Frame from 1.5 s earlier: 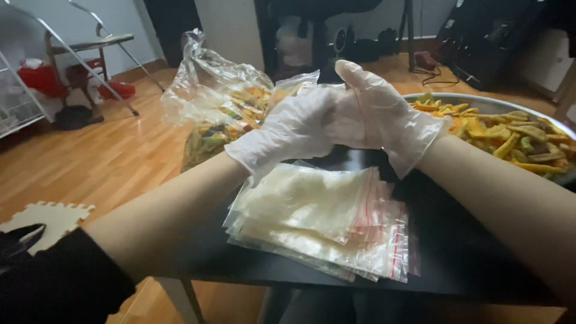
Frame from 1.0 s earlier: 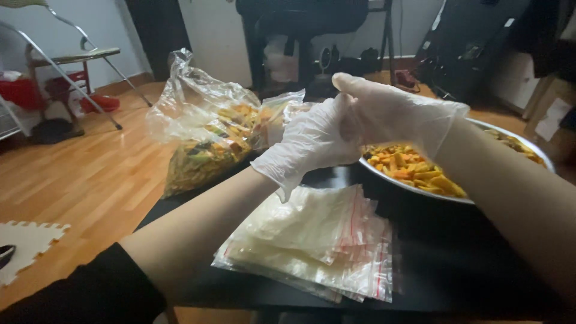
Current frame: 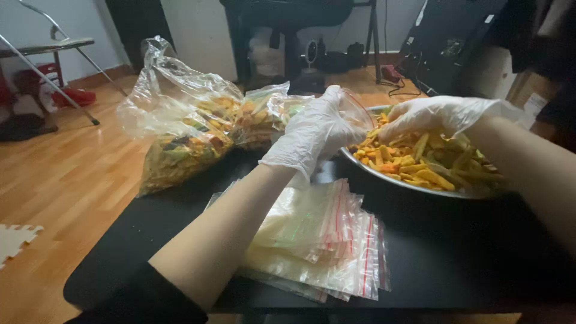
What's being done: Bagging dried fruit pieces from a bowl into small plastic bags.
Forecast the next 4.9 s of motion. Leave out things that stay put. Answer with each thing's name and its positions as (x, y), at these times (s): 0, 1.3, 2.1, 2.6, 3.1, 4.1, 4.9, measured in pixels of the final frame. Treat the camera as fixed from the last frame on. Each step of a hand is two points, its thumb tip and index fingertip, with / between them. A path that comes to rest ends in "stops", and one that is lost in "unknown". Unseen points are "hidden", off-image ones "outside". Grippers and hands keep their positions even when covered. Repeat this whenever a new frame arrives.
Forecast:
small clear zip bag with red seal: (349, 121) (325, 131) (323, 131) (323, 131) (327, 128) (323, 137) (328, 131)
left hand: (361, 114)/(347, 115) (350, 128)/(325, 102) (356, 122)/(327, 107) (360, 124)/(331, 111) (354, 129)/(333, 104) (350, 111)/(338, 105) (336, 97)/(330, 98)
right hand: (380, 137)/(386, 127) (375, 144)/(373, 126) (355, 106)/(356, 100) (362, 139)/(355, 129) (362, 98)/(355, 93) (339, 148)/(343, 122) (335, 107)/(333, 105)

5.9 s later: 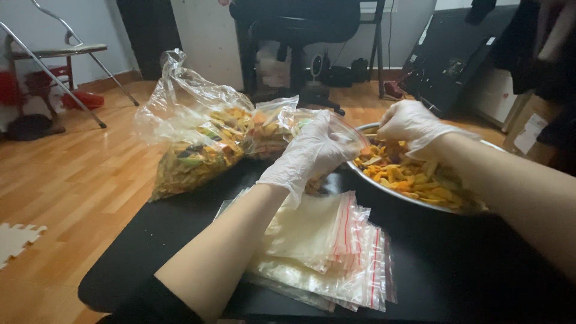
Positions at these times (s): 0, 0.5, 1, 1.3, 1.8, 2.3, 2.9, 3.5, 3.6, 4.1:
small clear zip bag with red seal: (337, 148) (334, 151) (333, 158) stops
left hand: (360, 151)/(345, 140) (344, 124)/(337, 125) (364, 157)/(356, 146) (369, 144)/(358, 140) (362, 145)/(350, 142) (365, 157)/(353, 145) (356, 160)/(359, 145) (359, 159)/(357, 150) (357, 162)/(356, 148) (360, 156)/(348, 144)
right hand: (374, 138)/(378, 131) (354, 103)/(352, 93) (405, 123)/(411, 122) (419, 139)/(430, 149) unknown

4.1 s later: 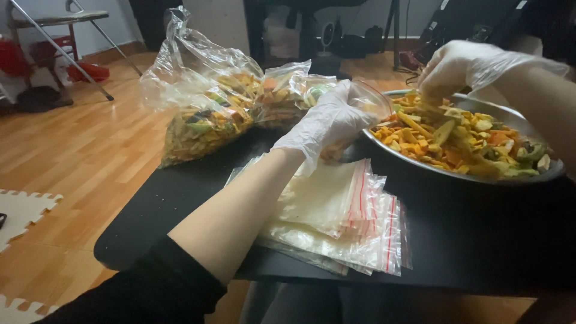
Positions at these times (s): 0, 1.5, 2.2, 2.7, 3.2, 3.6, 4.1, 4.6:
small clear zip bag with red seal: (356, 121) (354, 120) (349, 127) (346, 128) (349, 126) (353, 121) stops
left hand: (381, 118)/(367, 105) (388, 112)/(365, 100) (378, 99)/(378, 85) (377, 101)/(364, 87) (384, 107)/(372, 96) (389, 109)/(367, 96) (386, 105)/(364, 93) (386, 103)/(367, 93)
right hand: (422, 96)/(418, 90) (390, 122)/(380, 115) (364, 90)/(355, 93) (375, 94)/(364, 85) (378, 72)/(370, 52) (375, 79)/(374, 89) (397, 85)/(400, 90) (415, 90)/(415, 88)

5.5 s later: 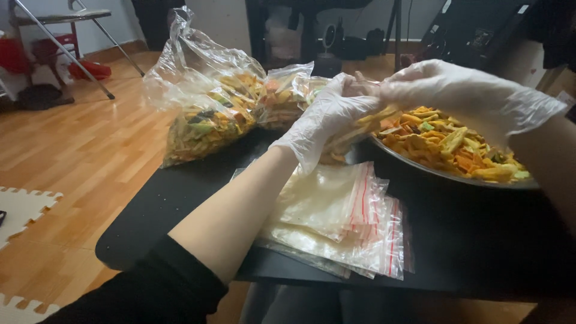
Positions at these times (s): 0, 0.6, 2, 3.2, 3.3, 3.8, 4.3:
small clear zip bag with red seal: (353, 126) (357, 120) (361, 119) (357, 117) (358, 117) (361, 114) (357, 111)
left hand: (385, 99)/(371, 93) (352, 64)/(375, 79) (353, 81)/(359, 87) (351, 79)/(352, 84) (348, 81)/(349, 84) (372, 90)/(365, 80) (373, 105)/(366, 90)
right hand: (380, 86)/(384, 105) (375, 73)/(367, 76) (428, 114)/(414, 109) (371, 64)/(360, 51) (371, 55)/(364, 43) (385, 83)/(384, 73) (367, 81)/(373, 78)

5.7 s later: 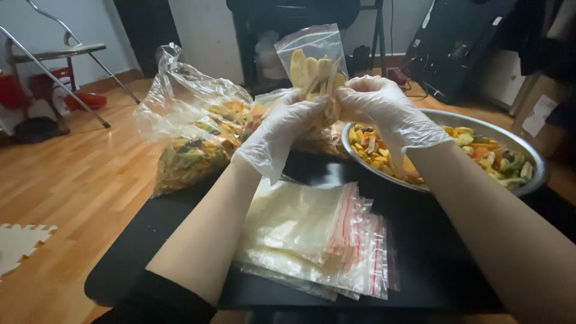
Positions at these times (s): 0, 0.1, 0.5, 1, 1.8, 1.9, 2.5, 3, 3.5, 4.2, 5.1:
small clear zip bag with red seal: (317, 76) (315, 75) (325, 85) (326, 86) (331, 111) (335, 117) (320, 136) (323, 143) stops
left hand: (314, 83)/(322, 93) (317, 80)/(321, 89) (320, 88)/(319, 87) (334, 96)/(328, 89) (341, 110)/(332, 102) (341, 113)/(332, 104) (313, 89)/(310, 95) (313, 93)/(307, 93) (307, 103)/(292, 89) (306, 98)/(288, 85) (318, 108)/(307, 85)
right hand: (336, 91)/(343, 89) (338, 88)/(341, 87) (351, 87)/(350, 86) (339, 87)/(343, 90) (339, 93)/(345, 92) (340, 92)/(345, 91) (338, 100)/(342, 103) (340, 108)/(343, 109) (347, 121)/(347, 109) (343, 105)/(348, 100) (341, 102)/(341, 103)

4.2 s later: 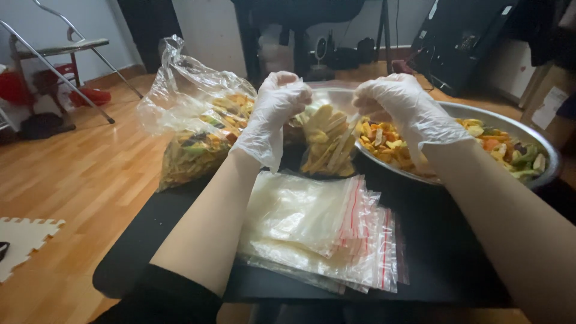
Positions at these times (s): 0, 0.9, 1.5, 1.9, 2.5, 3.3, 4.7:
left hand: (312, 91)/(294, 79) (325, 102)/(313, 79) (335, 102)/(322, 77) (336, 101)/(321, 76) (326, 96)/(313, 75) (332, 93)/(330, 87) (323, 95)/(323, 88)
right hand: (350, 98)/(356, 93) (348, 95)/(348, 97) (339, 97)/(342, 101) (341, 97)/(344, 99) (347, 96)/(346, 94) (339, 97)/(337, 89) (350, 93)/(343, 87)

